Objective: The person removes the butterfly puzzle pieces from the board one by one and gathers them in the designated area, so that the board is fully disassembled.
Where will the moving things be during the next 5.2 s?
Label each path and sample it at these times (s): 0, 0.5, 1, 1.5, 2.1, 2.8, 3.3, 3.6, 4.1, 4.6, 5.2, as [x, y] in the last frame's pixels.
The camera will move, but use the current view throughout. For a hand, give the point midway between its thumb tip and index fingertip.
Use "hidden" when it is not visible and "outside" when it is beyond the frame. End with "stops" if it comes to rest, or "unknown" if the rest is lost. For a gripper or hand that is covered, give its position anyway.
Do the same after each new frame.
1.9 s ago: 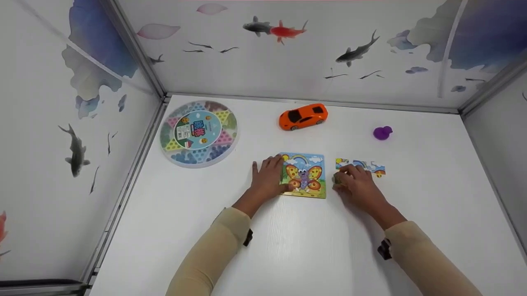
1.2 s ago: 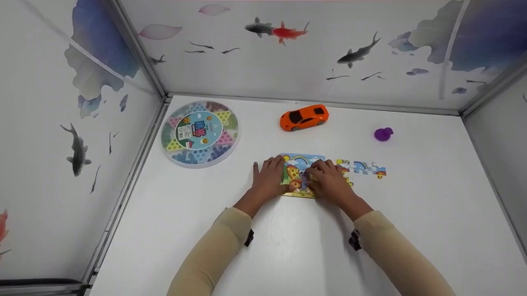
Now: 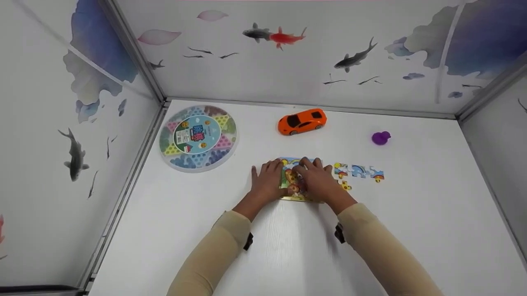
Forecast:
purple butterfly face puzzle piece: hidden hidden [299, 179] [300, 179] [301, 179] [300, 179] [305, 179] [313, 180] [330, 180] [350, 184] [361, 188]
right hand: [299, 181] [299, 180] [298, 179] [299, 181] [298, 182] [302, 183] [310, 185] [315, 187] [330, 186] [349, 189] [360, 194]

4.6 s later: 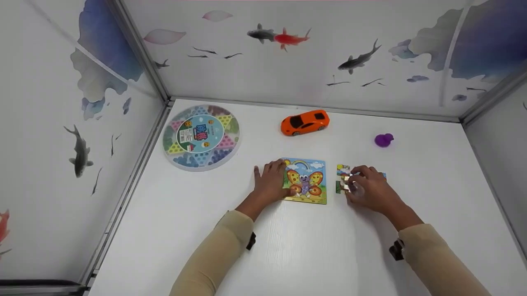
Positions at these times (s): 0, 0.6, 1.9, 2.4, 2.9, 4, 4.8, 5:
purple butterfly face puzzle piece: [352, 186] [363, 190] [362, 190] [361, 190] hidden [363, 188] stops
right hand: [351, 190] [362, 195] [362, 196] [361, 196] [348, 189] [319, 183] stops

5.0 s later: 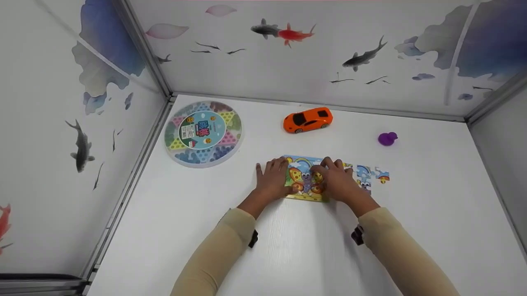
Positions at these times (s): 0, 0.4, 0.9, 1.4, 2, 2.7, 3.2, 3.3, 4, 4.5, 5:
yellow and orange wing puzzle piece: [319, 179] [319, 179] [319, 179] [318, 179] [318, 179] [317, 180] [319, 178] [322, 178] [334, 178] [351, 179] [369, 182]
right hand: [319, 181] [319, 183] [319, 181] [318, 181] [316, 182] [316, 184] [322, 182] [323, 181] [334, 180] [352, 182] [370, 187]

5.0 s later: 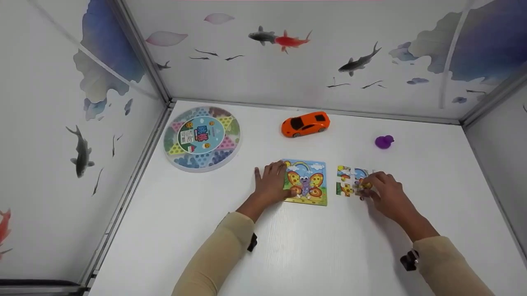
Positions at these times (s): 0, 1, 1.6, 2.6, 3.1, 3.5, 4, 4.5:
yellow and orange wing puzzle piece: [366, 185] [379, 193] stops
right hand: [367, 189] [381, 197] [381, 197] [381, 197] [381, 198] [366, 192] [323, 188] [296, 195]

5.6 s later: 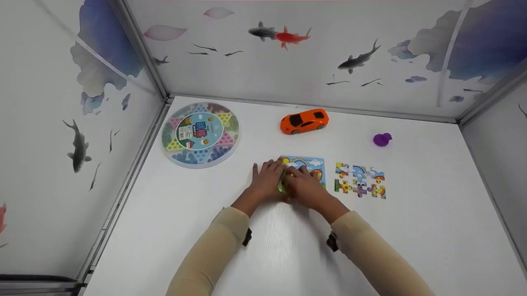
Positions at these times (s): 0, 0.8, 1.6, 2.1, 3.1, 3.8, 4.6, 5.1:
green corner puzzle piece: [284, 190] [284, 189] [284, 189] [285, 188] [301, 190] [327, 194] [340, 203] [340, 203]
right hand: [286, 192] [285, 186] [285, 186] [286, 189] [304, 189] [328, 198] [341, 206] [341, 208]

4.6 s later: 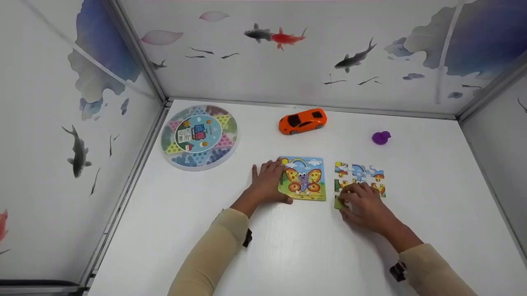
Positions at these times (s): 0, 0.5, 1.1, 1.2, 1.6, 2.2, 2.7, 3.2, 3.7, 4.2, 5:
right hand: [341, 206] [341, 207] [340, 207] [340, 207] [329, 198] [307, 189] [300, 188] stops

